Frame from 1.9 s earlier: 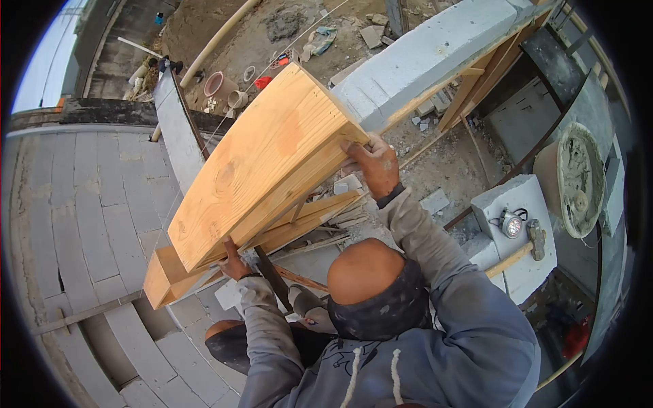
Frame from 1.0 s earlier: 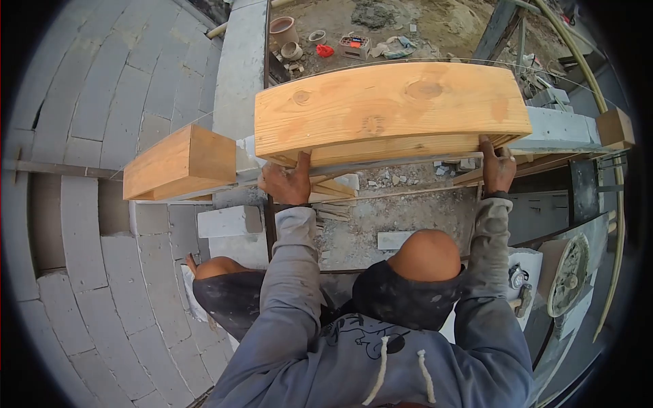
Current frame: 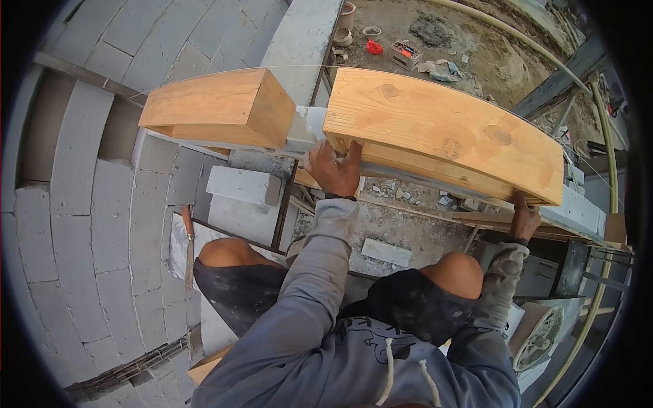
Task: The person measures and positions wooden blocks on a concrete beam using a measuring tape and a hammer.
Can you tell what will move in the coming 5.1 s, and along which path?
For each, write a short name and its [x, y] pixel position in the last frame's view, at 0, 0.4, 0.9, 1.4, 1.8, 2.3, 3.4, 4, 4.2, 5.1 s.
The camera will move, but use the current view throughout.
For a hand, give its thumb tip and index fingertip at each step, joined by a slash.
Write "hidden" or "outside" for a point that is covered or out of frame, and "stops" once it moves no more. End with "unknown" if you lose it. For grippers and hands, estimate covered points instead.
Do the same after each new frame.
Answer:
long wooden box frame with knots: [444, 138] [437, 129] [433, 131] [428, 134] [428, 135] [429, 134] [436, 131] [426, 136] [425, 132] [405, 127]
left hand: [359, 145]/[340, 145] [344, 143]/[317, 142] [343, 143]/[330, 150] [342, 142]/[334, 145] [340, 142]/[329, 150] [342, 144]/[329, 151] [340, 143]/[327, 153] [346, 142]/[332, 140] [346, 141]/[330, 138] [342, 139]/[302, 139]
right hand: [517, 191]/[517, 194] [511, 181]/[514, 185] [510, 183]/[514, 184] [513, 184]/[517, 185] [512, 188]/[517, 189] [512, 185]/[517, 190] [514, 185]/[519, 190] [514, 194]/[522, 198] [505, 201]/[499, 201] [510, 309]/[526, 311]

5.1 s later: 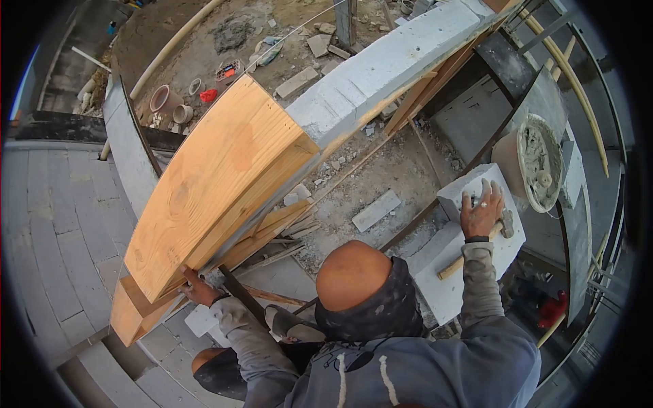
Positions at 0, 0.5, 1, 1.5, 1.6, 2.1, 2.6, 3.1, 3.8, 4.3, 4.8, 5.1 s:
silver tape measure: [475, 203] [476, 203] [352, 214] [174, 363] [158, 368] [153, 356] [152, 352] [157, 351] [121, 337] [123, 310] [129, 306] [131, 305]
left hand: [181, 267]/[178, 279] [183, 266]/[178, 274] [215, 307]/[210, 295] [167, 369]/[172, 338] [164, 372]/[160, 343] [159, 364]/[155, 346] [154, 355]/[154, 340] [164, 356]/[164, 335] [146, 357]/[140, 353] [133, 320]/[129, 316] [134, 315]/[125, 311] [132, 313]/[126, 310]
right hand: [467, 196]/[486, 180] [470, 206]/[485, 192] [354, 228]/[348, 208] [194, 367]/[150, 349] [184, 387]/[134, 355] [171, 368]/[149, 341] [156, 366]/[148, 338] [151, 365]/[144, 326] [152, 323]/[129, 297] [162, 275]/[150, 249] [169, 271]/[161, 248] [168, 269]/[159, 246]

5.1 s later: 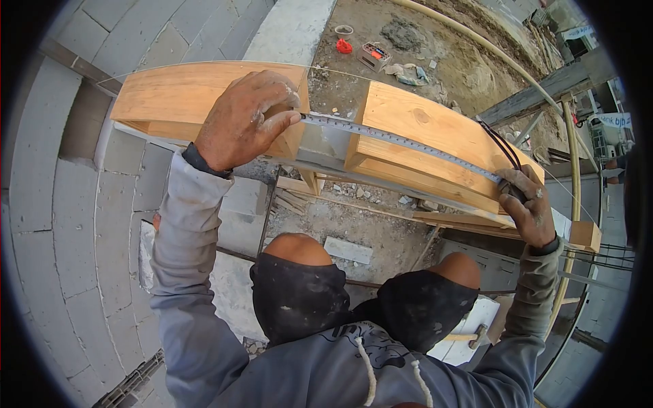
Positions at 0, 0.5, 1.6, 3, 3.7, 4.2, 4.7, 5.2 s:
silver tape measure: [512, 190] [514, 187] [515, 188] [545, 259] [549, 234] [546, 230] stops
left hand: [292, 116]/[289, 100] [289, 114]/[289, 100] [305, 120]/[302, 108] [525, 215]/[531, 196] [522, 211]/[526, 192] [522, 212]/[526, 192] unknown
right hand: [508, 201]/[504, 178] [508, 200]/[506, 179] [508, 200]/[504, 176] [543, 263]/[543, 253] [547, 239]/[545, 229] [545, 235]/[544, 224] stops

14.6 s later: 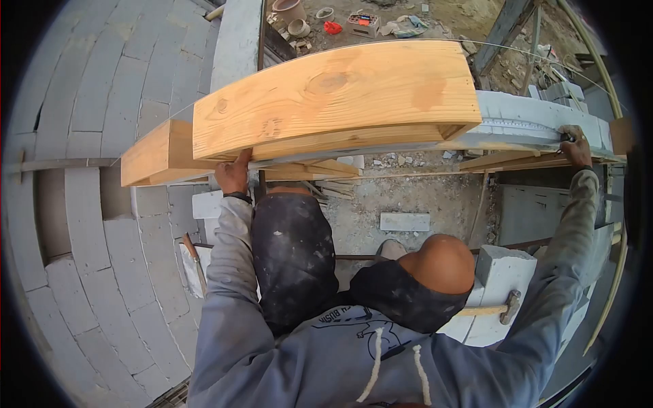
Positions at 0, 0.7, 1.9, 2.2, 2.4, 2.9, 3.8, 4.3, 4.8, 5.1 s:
long wooden box frame with knots: [337, 102] [300, 113] [338, 107] [337, 100] [336, 99] [330, 99] [330, 98] [334, 99] stops
silver tape measure: [568, 136] [584, 148] [592, 175] [587, 175] [583, 170] [575, 150] [569, 173] [482, 242] [460, 234] [457, 235]
left hand: [246, 149]/[244, 157] [237, 167]/[236, 150] [251, 170]/[248, 151] [257, 168]/[253, 153] [261, 166]/[255, 150] [261, 167]/[255, 152] [259, 167]/[252, 153] [259, 165]/[254, 153] [262, 167]/[251, 147] [262, 166]/[252, 147]
right hand: [567, 146]/[564, 131] [581, 158]/[577, 143] [585, 190]/[584, 169] [584, 186]/[583, 167] [580, 184]/[579, 165] [572, 161]/[570, 146] [562, 180]/[563, 167] [495, 233]/[493, 221] [478, 222]/[472, 218] [473, 224]/[468, 221]

